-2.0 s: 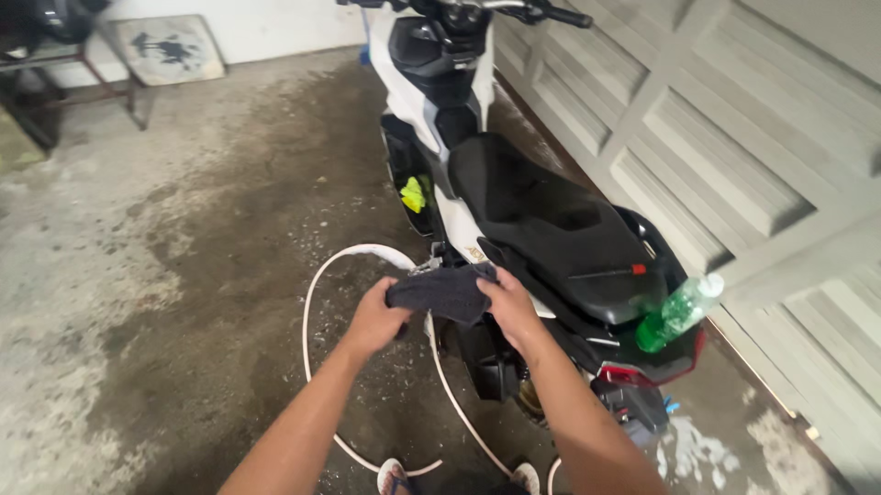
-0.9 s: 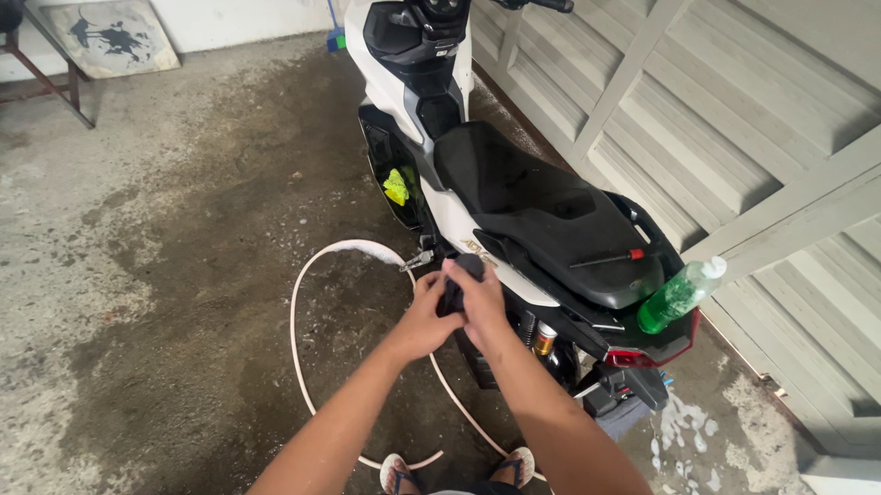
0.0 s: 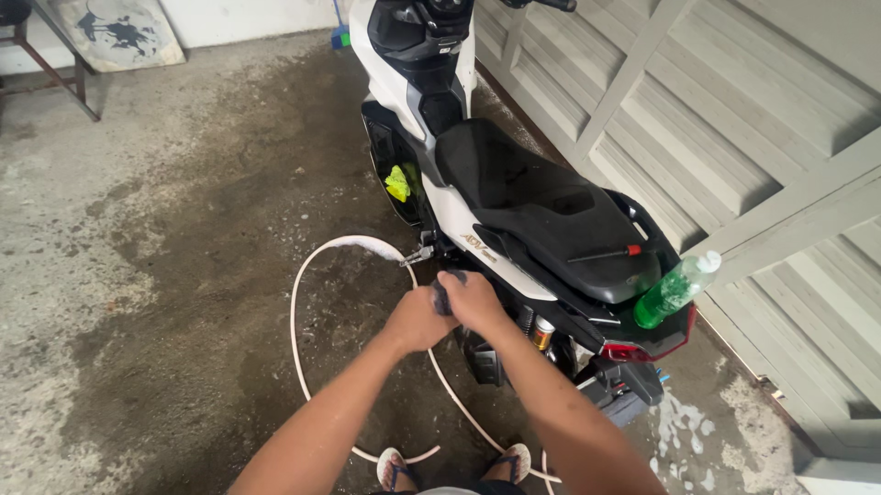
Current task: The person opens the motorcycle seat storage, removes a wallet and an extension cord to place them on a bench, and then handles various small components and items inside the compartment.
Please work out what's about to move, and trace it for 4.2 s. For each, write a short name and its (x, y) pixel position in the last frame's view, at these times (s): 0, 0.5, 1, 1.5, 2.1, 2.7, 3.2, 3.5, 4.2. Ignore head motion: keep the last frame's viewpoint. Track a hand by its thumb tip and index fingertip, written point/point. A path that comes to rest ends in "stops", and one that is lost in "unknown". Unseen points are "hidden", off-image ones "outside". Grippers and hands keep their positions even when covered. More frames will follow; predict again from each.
dark gray cloth: (443, 294) (431, 291) (433, 312) (439, 294) (440, 303) (440, 313) (446, 317) (450, 320) (450, 309)
left hand: (457, 320)/(445, 313) (440, 327)/(436, 318) (432, 327)/(421, 322) (439, 315)/(442, 294) (445, 322)/(432, 314) (428, 320)/(429, 316) (437, 320)/(432, 313) (440, 331)/(447, 308) (449, 315)/(446, 308)
right hand: (442, 275)/(447, 288) (439, 322)/(419, 277) (443, 322)/(437, 305) (448, 323)/(442, 266) (446, 312)/(439, 288) (442, 332)/(448, 323) (444, 341)/(445, 344) (441, 341)/(448, 343) (461, 316)/(456, 299)

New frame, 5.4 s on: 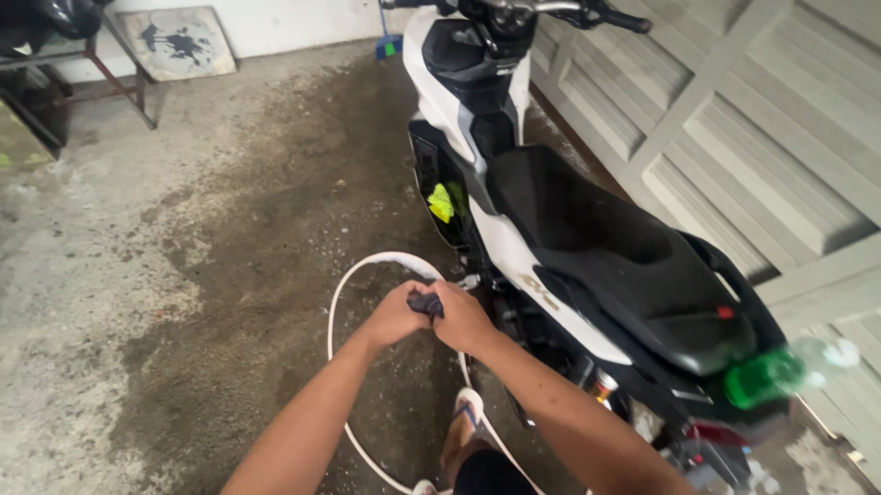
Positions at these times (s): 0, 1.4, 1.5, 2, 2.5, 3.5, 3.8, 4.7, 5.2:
dark gray cloth: (425, 302) (437, 79) (441, 83) (462, 68) (514, 62) (532, 50) (530, 47) (518, 55) (513, 60)
left hand: (430, 321)/(431, 297) (450, 80)/(445, 93) (452, 81)/(442, 87) (468, 68)/(462, 79) (533, 48)/(522, 69) (550, 46)/(541, 49) (549, 43)/(539, 48) (516, 31)/(523, 54) (512, 40)/(516, 60)
right hand: (437, 315)/(431, 294) (440, 79)/(435, 90) (444, 85)/(437, 93) (463, 70)/(460, 73) (523, 60)/(501, 70) (536, 81)/(535, 74) (533, 89)/(528, 86) (538, 88)/(531, 90) (533, 103)/(533, 96)

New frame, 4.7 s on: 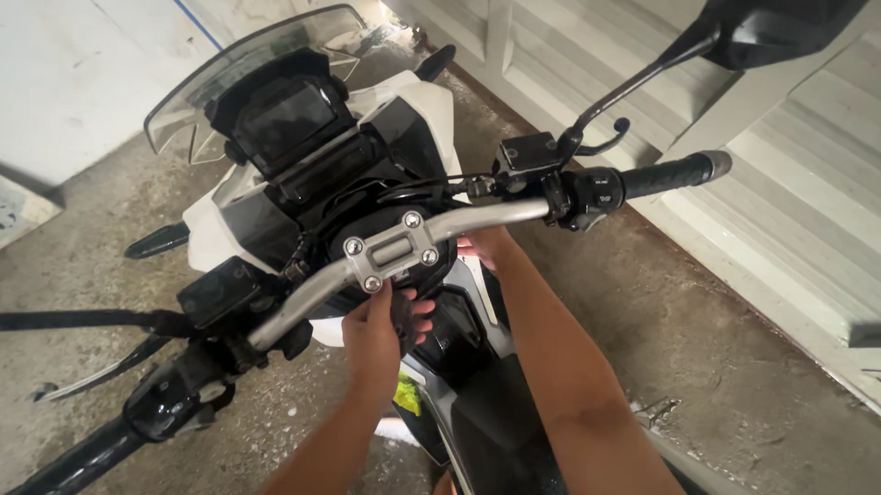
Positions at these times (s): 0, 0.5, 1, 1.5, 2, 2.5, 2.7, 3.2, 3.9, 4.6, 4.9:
dark gray cloth: (402, 316) (397, 327) (350, 326) (368, 326) (408, 302) (517, 427) outside outside outside outside outside
left hand: (384, 280)/(411, 296) (383, 295)/(403, 310) (380, 298)/(341, 272) (390, 300)/(332, 272) (435, 290)/(385, 260) (503, 388)/(532, 411) outside outside outside outside outside
right hand: (459, 220)/(449, 221) (459, 234)/(455, 218) (461, 235)/(456, 222) (461, 246)/(457, 235) (499, 253)/(483, 244) (509, 432)/(524, 399) outside outside outside outside outside

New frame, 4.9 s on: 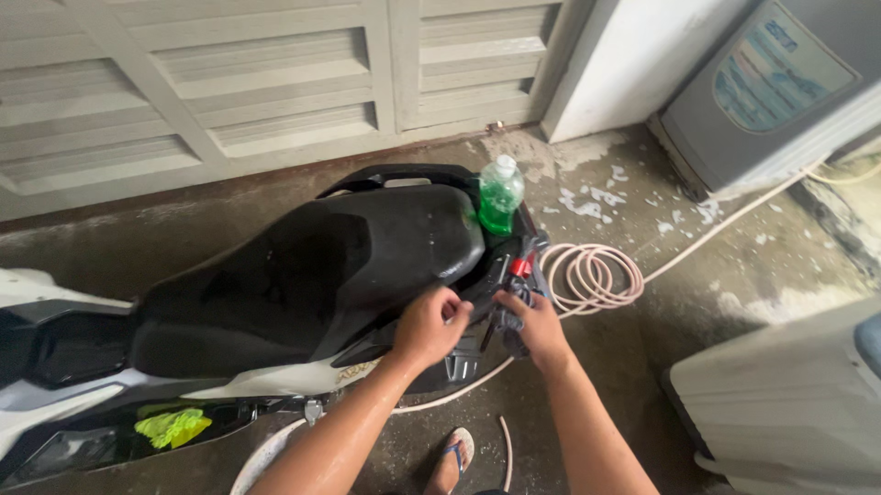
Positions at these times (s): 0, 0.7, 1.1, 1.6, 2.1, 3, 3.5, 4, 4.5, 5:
dark gray cloth: (515, 313) (538, 305) (529, 280) (528, 278) (538, 276) (427, 270) (355, 285) (294, 296) (242, 323) (190, 399)
black detailing brush with red collar: (513, 282) (529, 280) (526, 242) (527, 242) (527, 238) (516, 240) stops
black motorcycle seat: (310, 282) (312, 284) (306, 280) (310, 274) (297, 257) (130, 210) (6, 223) outside outside outside
left hand: (469, 307)/(458, 310) (474, 264)/(477, 263) (467, 265)/(472, 261) (459, 259)/(461, 256) (429, 234)/(426, 233) (190, 160)/(171, 162) outside outside outside (172, 390)/(185, 378)
right hand: (503, 296)/(498, 299) (524, 291)/(527, 303) (519, 252)/(529, 267) (517, 249)/(528, 260) (529, 239)/(537, 247) (419, 231)/(418, 249) (339, 248)/(345, 265) (275, 259)/(286, 278) (248, 286)/(242, 301) (204, 361)/(207, 364)

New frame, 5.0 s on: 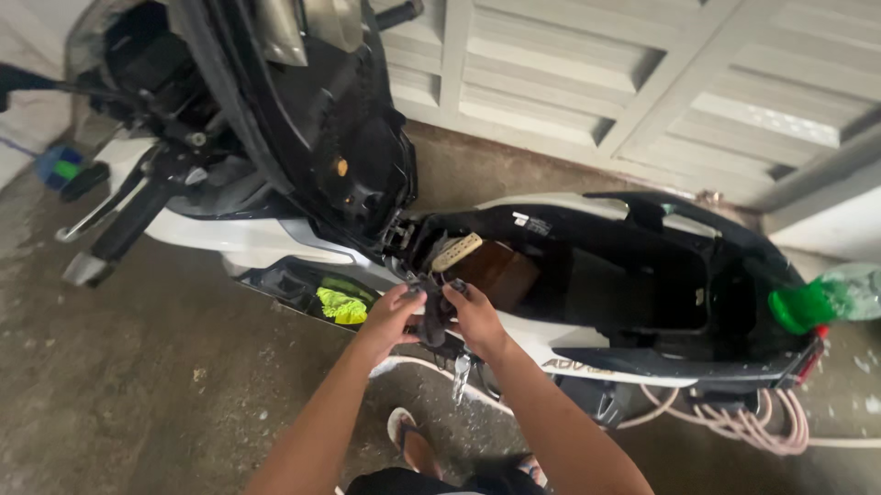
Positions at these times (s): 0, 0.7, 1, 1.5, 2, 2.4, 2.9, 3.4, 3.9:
dark gray cloth: (432, 311) (623, 317) (627, 284) (614, 281) (615, 297) stops
brown leather wallet: (496, 272) (496, 272) (496, 272) (496, 272) (507, 266) (501, 273) (496, 262) (500, 255) (571, 344)
left hand: (421, 296)/(418, 289) (505, 322)/(507, 319) (502, 313)/(502, 310) (486, 300)/(485, 299) (485, 291)/(482, 290) (479, 288)/(474, 287) (495, 297)/(485, 267) (500, 269)/(502, 266) (564, 328)/(569, 331)
right hand: (448, 286)/(442, 288) (610, 313)/(641, 303) (616, 293)/(646, 279) (599, 301)/(624, 280) (528, 287)/(545, 274) (513, 282)/(532, 275) (499, 269)/(502, 266) (518, 260)/(518, 257) (584, 355)/(578, 348)

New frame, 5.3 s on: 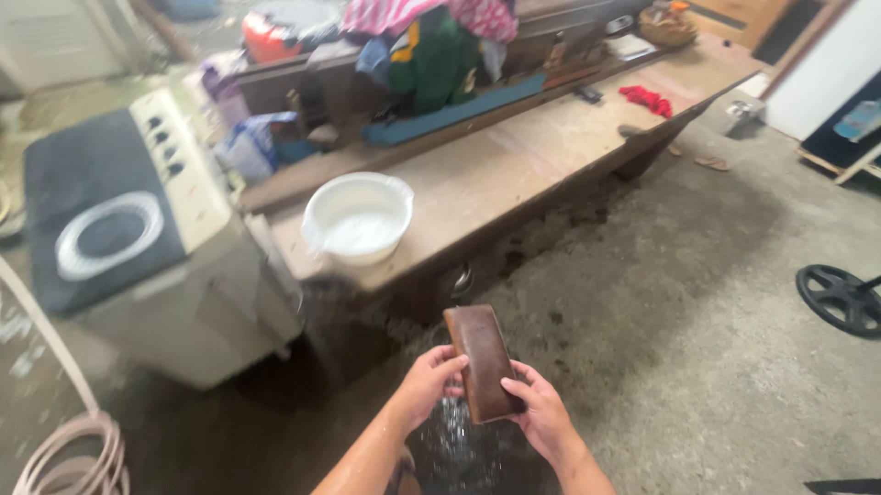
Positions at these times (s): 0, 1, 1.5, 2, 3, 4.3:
brown leather wallet: (482, 362) (549, 178) (541, 148) (520, 158) hidden hidden
left hand: (464, 357)/(469, 351) (534, 182)/(532, 186) (508, 156)/(503, 162) (475, 149)/(468, 155) (598, 385)/(578, 392) outside
right hand: (508, 380)/(502, 362) (570, 196)/(561, 188) (562, 156)/(551, 152) (538, 155)/(532, 150) (489, 213)/(485, 225) outside

